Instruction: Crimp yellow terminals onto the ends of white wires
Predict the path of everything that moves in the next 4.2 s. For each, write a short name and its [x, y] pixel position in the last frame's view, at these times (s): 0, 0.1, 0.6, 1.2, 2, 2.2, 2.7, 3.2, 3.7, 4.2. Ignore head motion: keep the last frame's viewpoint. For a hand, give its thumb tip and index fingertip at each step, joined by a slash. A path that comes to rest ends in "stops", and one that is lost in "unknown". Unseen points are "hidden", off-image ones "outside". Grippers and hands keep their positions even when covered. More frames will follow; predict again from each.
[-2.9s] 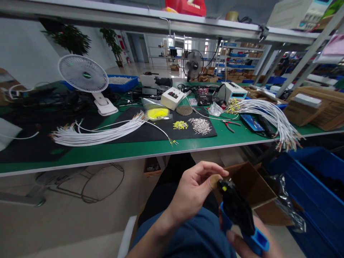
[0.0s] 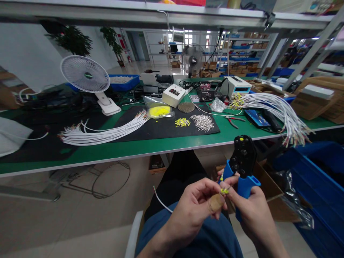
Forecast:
blue-handled crimping tool: [241, 168] [250, 172] [258, 178] [258, 176] [257, 174] [254, 179] [248, 191] [246, 194] [243, 195] [238, 195]
white multi-wire cable with yellow tips: [171, 211] [169, 210] [172, 211] [175, 205] [219, 170] [228, 165] [211, 192] [193, 194] [186, 197] [179, 199]
yellow crimp terminal: [241, 139] [254, 140] [262, 145] [264, 144] [257, 143] [250, 151] [244, 162] [239, 166] [234, 171] [221, 173]
left hand: [225, 197]/[223, 197] [221, 190]/[219, 190] [225, 191]/[224, 182] [225, 189]/[224, 189] [220, 174]/[209, 168] [225, 163]/[215, 159] [244, 166]/[240, 162] [237, 168]/[234, 166] [234, 173]/[234, 174] [226, 177]/[229, 174]
right hand: [222, 184]/[222, 189] [226, 185]/[226, 187] [227, 189]/[226, 186] [229, 187]/[228, 186] [252, 188]/[240, 190] [251, 191]/[239, 192] [241, 204]/[233, 203] [234, 206]/[229, 201] [238, 204]/[247, 184] [240, 208]/[237, 182]

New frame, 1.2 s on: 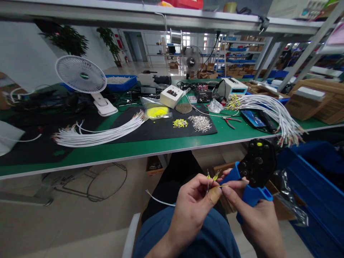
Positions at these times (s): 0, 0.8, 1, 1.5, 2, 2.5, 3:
blue-handled crimping tool: [254, 176] [253, 174] [250, 179] [245, 190] [242, 193] [240, 195] [235, 195]
white multi-wire cable with yellow tips: [172, 205] [216, 170] [224, 164] [206, 191] [189, 194] [182, 196] [175, 198]
yellow crimp terminal: [259, 144] [252, 143] [246, 151] [240, 162] [235, 166] [230, 171] [217, 173]
left hand: [222, 189]/[221, 189] [217, 174]/[206, 169] [221, 163]/[212, 160] [240, 165]/[236, 162] [233, 168]/[231, 166] [230, 173]/[231, 174] [222, 177]/[225, 173]
right hand: [225, 187]/[225, 185] [248, 187]/[236, 189] [247, 190]/[236, 191] [237, 203]/[230, 202] [231, 205]/[226, 200] [235, 204]/[244, 183] [237, 207]/[234, 181]

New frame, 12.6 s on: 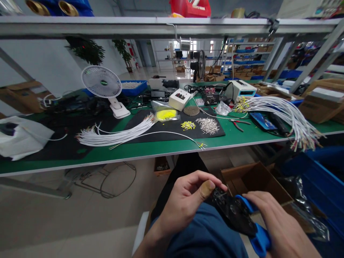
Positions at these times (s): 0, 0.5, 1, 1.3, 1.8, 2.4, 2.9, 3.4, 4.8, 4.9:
blue-handled crimping tool: [239, 215] [253, 210] [262, 194] [269, 182] [262, 177] [273, 185] [273, 186] [266, 185] [233, 197] [232, 197]
white multi-wire cable with yellow tips: [163, 132] [163, 132] [167, 143] [190, 193] [192, 203] [193, 204] [189, 208] [191, 197] [175, 194] [175, 194]
yellow crimp terminal: [234, 185] [233, 184] [254, 167] [265, 155] [263, 147] [277, 152] [276, 155] [271, 154] [220, 177] [219, 177]
left hand: [215, 182]/[221, 185] [200, 156]/[203, 152] [200, 147]/[203, 148] [227, 189]/[228, 191] [229, 198]/[230, 203] [233, 201]/[232, 204] [232, 196]/[236, 207] [230, 189]/[230, 193] [217, 179]/[221, 180] [217, 181]/[220, 180]
right hand: [269, 243]/[243, 201] [253, 222]/[247, 198] [252, 201]/[250, 210] [247, 195]/[243, 199] [238, 194]/[238, 193] [235, 197]/[238, 194] [234, 197]/[235, 197] [242, 196]/[235, 198] [234, 209]/[235, 183] [236, 210]/[233, 183]

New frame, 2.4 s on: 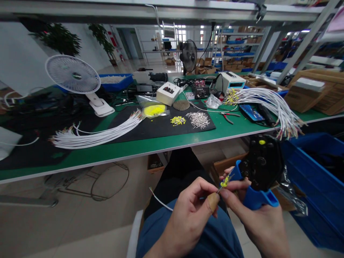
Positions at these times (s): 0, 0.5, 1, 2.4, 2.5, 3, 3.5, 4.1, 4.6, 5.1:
blue-handled crimping tool: [258, 176] [258, 177] [252, 176] [222, 191] [221, 190] [220, 192] [221, 194] [227, 191] [224, 180] [219, 116]
white multi-wire cable with yellow tips: [169, 209] [166, 213] [164, 202] [142, 203] [141, 203] [145, 201] [171, 194] [145, 216] [129, 214] [176, 193]
yellow crimp terminal: [262, 143] [262, 146] [257, 145] [207, 172] [206, 172] hidden hidden [215, 183] [194, 164] [179, 155]
left hand: [219, 196]/[219, 198] [218, 191]/[223, 201] [216, 184]/[217, 188] [202, 176]/[206, 177] [201, 178]/[205, 176] [200, 181]/[205, 179] [201, 185]/[206, 183] [216, 190]/[222, 187] [191, 170]/[192, 169] [181, 160]/[185, 156]
right hand: [223, 191]/[225, 188] [222, 191]/[223, 190] [229, 189]/[223, 191] [222, 202]/[223, 177] [225, 202]/[221, 177] [226, 201]/[222, 179] [226, 199]/[222, 182] [216, 192]/[216, 185] [217, 182]/[218, 163] [216, 115]/[221, 109]

